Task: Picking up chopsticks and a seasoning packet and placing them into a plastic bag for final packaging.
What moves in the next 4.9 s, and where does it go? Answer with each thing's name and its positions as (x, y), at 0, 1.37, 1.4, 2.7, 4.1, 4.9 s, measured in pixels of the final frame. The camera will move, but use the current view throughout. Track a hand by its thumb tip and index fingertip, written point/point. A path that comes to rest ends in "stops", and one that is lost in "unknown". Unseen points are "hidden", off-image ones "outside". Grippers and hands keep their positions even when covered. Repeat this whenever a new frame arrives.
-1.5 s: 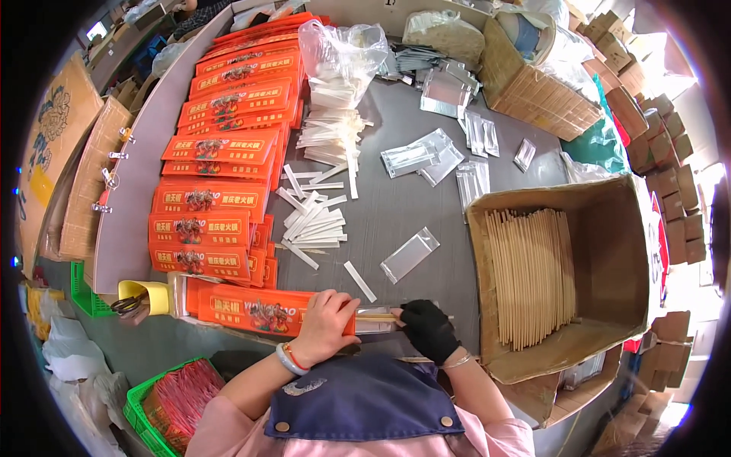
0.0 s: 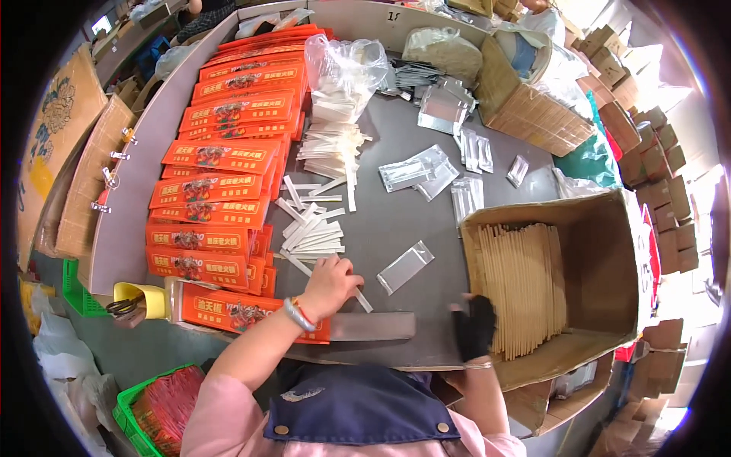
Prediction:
orange printed bag: (251, 315) (274, 315) (273, 314) (221, 156) stops
bunch of silver packets: (444, 106) (444, 106) (444, 106) (444, 106) (396, 191) (407, 215)
left hand: (354, 294)/(356, 280) (360, 340)/(370, 308) (360, 338)/(372, 309) (311, 278)/(309, 272) (382, 276)/(384, 263) (355, 272)/(359, 259)
right hand: (450, 314)/(463, 303) (381, 334)/(387, 315) (373, 337)/(382, 314) (436, 185)/(463, 174) (393, 210)/(403, 182) (489, 317)/(498, 318)

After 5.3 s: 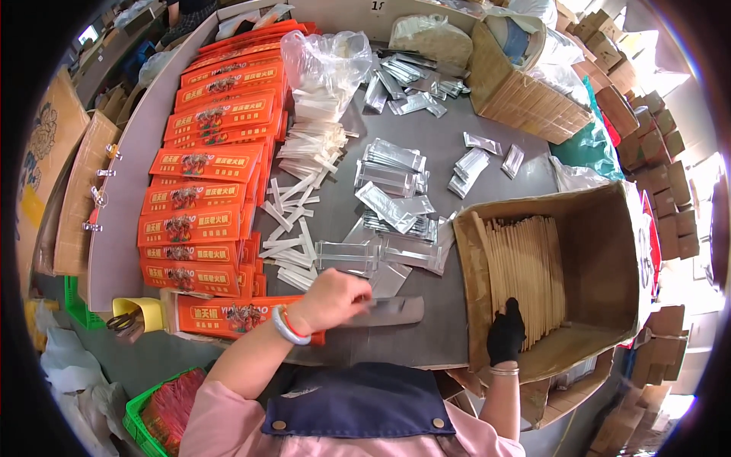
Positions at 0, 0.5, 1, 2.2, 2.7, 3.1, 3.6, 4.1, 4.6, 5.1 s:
flat metal guide strip: (383, 312) (383, 312) (383, 312) (383, 312) (383, 312) (385, 285) (362, 332) stops
orange printed bag: (248, 318) (248, 319) (252, 320) (252, 322) (270, 320) (212, 257) (188, 247) stops
pair of wooden chopsticks: (498, 280) (376, 318) (388, 314) (387, 320) hidden hidden hidden hidden hidden hidden
pair of wooden chopsticks: hidden hidden hidden hidden hidden hidden hidden hidden (489, 267) (391, 322)
silver seasoning packet: (379, 306) (358, 310) (358, 310) (358, 310) hidden hidden hidden hidden hidden hidden
silver seasoning packet: hidden hidden hidden hidden hidden hidden hidden (346, 254) (353, 255) (356, 327)
white wrapped toothpick: (368, 303) (338, 317) (338, 317) (338, 317) hidden hidden hidden hidden hidden hidden
left hand: (363, 308)/(365, 296) (325, 339)/(321, 302) (331, 334)/(327, 300) (332, 330)/(322, 299) (345, 329)/(344, 294) (277, 276)/(281, 263) (328, 329)/(292, 288) (307, 282)/(308, 275) (337, 259)/(337, 249) (337, 340)/(334, 311)
right hand: (491, 312)/(496, 304) (427, 319)/(418, 305) (436, 316)/(428, 304) (434, 320)/(426, 308) (362, 329)/(362, 306) (403, 327)/(421, 293) (386, 351)/(396, 316) (477, 305)/(490, 300) (497, 312)/(502, 309) (437, 328)/(431, 316)

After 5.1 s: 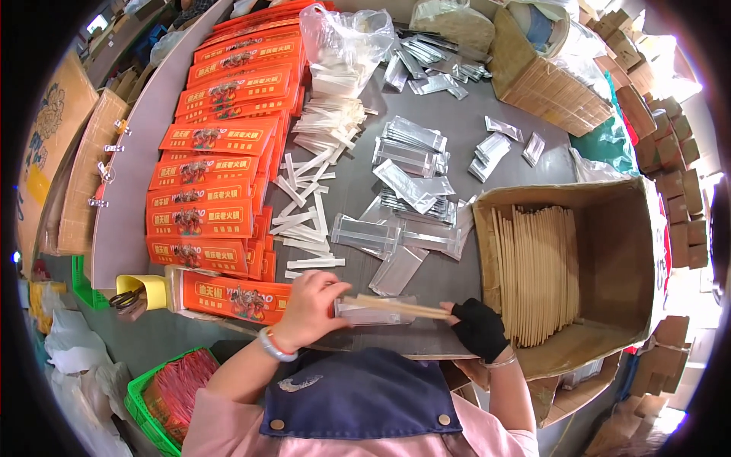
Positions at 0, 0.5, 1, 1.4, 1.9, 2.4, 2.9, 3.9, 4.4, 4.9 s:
flat metal guide strip: (379, 314) (379, 314) (393, 286) (376, 316) (378, 310) (378, 310) (378, 310) (397, 271) (376, 316) (377, 311)
orange printed bag: (254, 302) (275, 305) (199, 189) (196, 200) (196, 200) (196, 200) (196, 200) hidden hidden hidden
orange printed bag: hidden hidden (254, 301) (254, 301) (254, 301) (254, 301) (254, 301) (214, 215) (196, 190) (196, 190)
pair of wooden chopsticks: hidden hidden hidden hidden hidden (499, 257) (410, 288) hidden hidden hidden
silver seasoning packet: (365, 234) (365, 234) (365, 234) (365, 234) (365, 234) (370, 238) (380, 307) hidden hidden hidden
left hand: (347, 324)/(346, 292) (355, 316)/(362, 287) (301, 272)/(293, 244) (337, 312)/(301, 267) (311, 262)/(308, 258) (353, 237)/(357, 224) (359, 316)/(362, 299) (287, 248)/(292, 235) (339, 310)/(305, 264) (320, 259)/(317, 258)
right hand: (451, 316)/(446, 304) (377, 318)/(384, 301) (416, 315)/(438, 287) (400, 338)/(414, 302) (495, 296)/(508, 290) (499, 308)/(508, 304) (464, 310)/(462, 299) (413, 315)/(433, 285) (399, 338)/(410, 302) (500, 302)/(514, 299)

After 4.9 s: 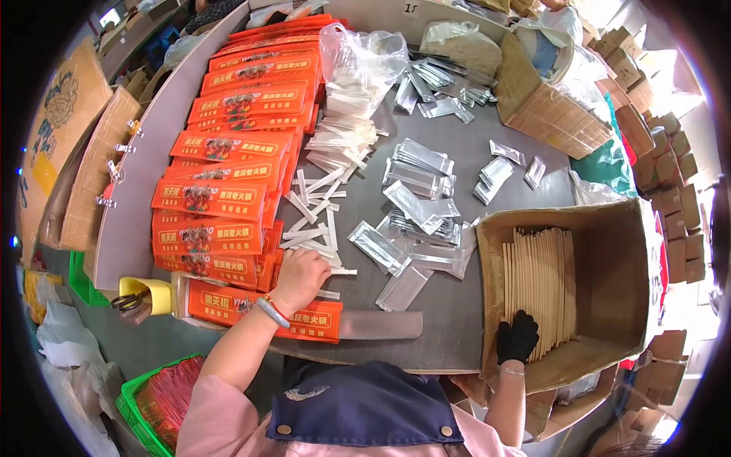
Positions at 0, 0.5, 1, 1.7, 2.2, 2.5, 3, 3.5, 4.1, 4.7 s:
flat metal guide strip: (382, 326) (382, 326) (382, 326) (382, 326) (395, 312) (380, 332) (380, 327) stops
orange printed bag: (262, 312) (262, 312) (262, 312) (278, 313) (208, 191) stops
orange printed bag: hidden hidden hidden hidden (261, 314) (261, 314) (261, 314) (261, 314) (264, 313) (280, 319)
pair of wooden chopsticks: hidden (504, 279) (429, 292) hidden hidden hidden hidden hidden hidden hidden
pair of wooden chopsticks: hidden hidden hidden hidden hidden hidden hidden (497, 275) (401, 332) hidden
silver seasoning packet: (379, 248) (384, 251) (385, 324) hidden hidden hidden hidden hidden hidden hidden
silver seasoning packet: hidden hidden hidden hidden hidden (433, 257) (433, 257) (431, 259) (385, 321) hidden
white wrapped toothpick: (337, 272) (373, 268) hidden hidden hidden hidden hidden hidden hidden hidden
left hand: (328, 274)/(324, 273) (366, 259)/(370, 254) (369, 317)/(373, 302) (364, 327)/(372, 300) (334, 314)/(311, 272) (343, 326)/(313, 280) (324, 291)/(320, 288) (418, 262)/(415, 252) (345, 344)/(350, 309) (352, 335)/(370, 316)
right hand: (498, 319)/(512, 317) (503, 321)/(512, 318) (477, 317)/(477, 304) (374, 332)/(388, 308) (417, 338)/(437, 309) (398, 354)/(412, 321) (499, 319)/(513, 316) (497, 325)/(506, 322) (444, 336)/(441, 325) (378, 343)/(390, 312)

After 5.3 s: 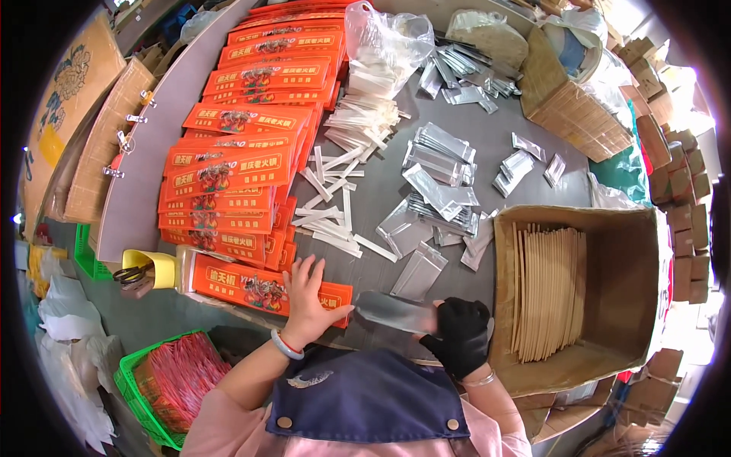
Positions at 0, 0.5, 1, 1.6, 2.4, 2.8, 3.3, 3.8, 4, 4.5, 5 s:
flat metal guide strip: (396, 313) (392, 317) (392, 317) (392, 317) (392, 317) (424, 275) (388, 313) (382, 314) (396, 317) (411, 319) (411, 319)
orange printed bag: (270, 291) (270, 291) (270, 291) (270, 291) (288, 292) (236, 205) (218, 162) stops
pair of wooden chopsticks: hidden hidden (505, 274) (413, 319) hidden hidden hidden hidden hidden hidden hidden
silver seasoning packet: (419, 272) (419, 272) (422, 271) (384, 315) hidden hidden hidden hidden hidden hidden hidden
white wrapped toothpick: (375, 248) (381, 253) (421, 275) (377, 310) hidden hidden hidden hidden hidden hidden hidden
left hand: (350, 309)/(322, 262) (371, 261)/(369, 241) (412, 278)/(406, 269) (351, 326)/(356, 293) (368, 318)/(382, 289) (306, 236)/(316, 226) (349, 307)/(319, 258) (354, 314)/(320, 257) (354, 310)/(323, 256) (342, 242)/(340, 238) (406, 277)/(401, 269)
right hand: (416, 339)/(438, 308) (464, 308)/(481, 295) (507, 320)/(513, 318) (458, 329)/(455, 315) (375, 320)/(386, 302) (425, 318)/(449, 289) (408, 336)/(425, 302) (393, 332)/(406, 297) (360, 331)/(371, 295) (511, 312)/(521, 312) (518, 308)/(521, 303)

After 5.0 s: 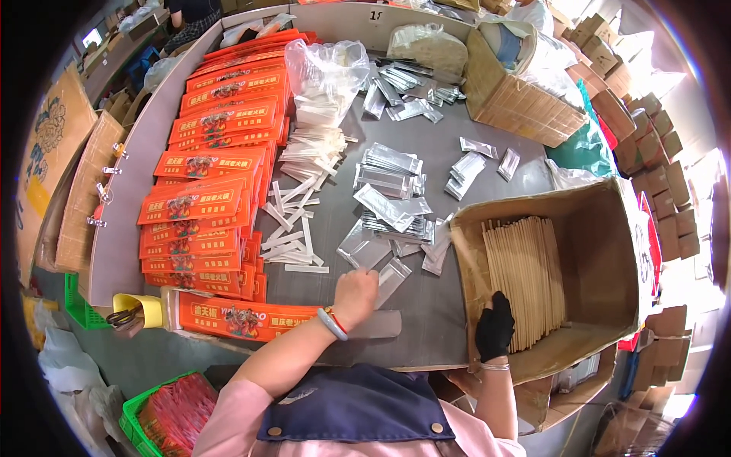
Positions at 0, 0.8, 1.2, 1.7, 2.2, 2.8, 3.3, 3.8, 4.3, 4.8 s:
flat metal guide strip: (371, 324) (371, 324) (371, 324) (371, 324) (376, 288) (345, 329) (356, 325) stops
orange printed bag: (246, 320) (246, 320) (261, 325) (270, 321) (208, 234) (190, 207) stops
pair of wooden chopsticks: (471, 263) (417, 288) (387, 325) (373, 322) hidden hidden hidden hidden hidden hidden
silver seasoning packet: (388, 281) (375, 320) (360, 329) hidden hidden hidden hidden hidden hidden hidden
bunch of silver packets: (392, 214) (392, 214) (392, 214) (392, 214) (392, 214) (392, 214) (392, 214) (392, 214) (392, 217) (383, 238)
white wrapped toothpick: (307, 268) (307, 268) (307, 268) (307, 268) (307, 268) (307, 268) (307, 268) (307, 268) (311, 267) (348, 276)
left hand: (375, 292)/(370, 285) (363, 318)/(360, 309) (343, 347)/(345, 311) (349, 333)/(353, 303) (269, 255)/(273, 249) (329, 329)/(295, 285) (291, 219)/(310, 201) (314, 261)/(311, 254) (301, 270)/(297, 266) (341, 277)/(341, 272)
right hand: (490, 304)/(493, 298) (452, 313)/(448, 305) (387, 331)/(382, 318) (379, 325)/(387, 311) (396, 324)/(415, 296) (354, 351)/(364, 314) (287, 355)/(274, 324) (338, 295)/(348, 268) (397, 229)/(406, 217) (483, 287)/(493, 284)

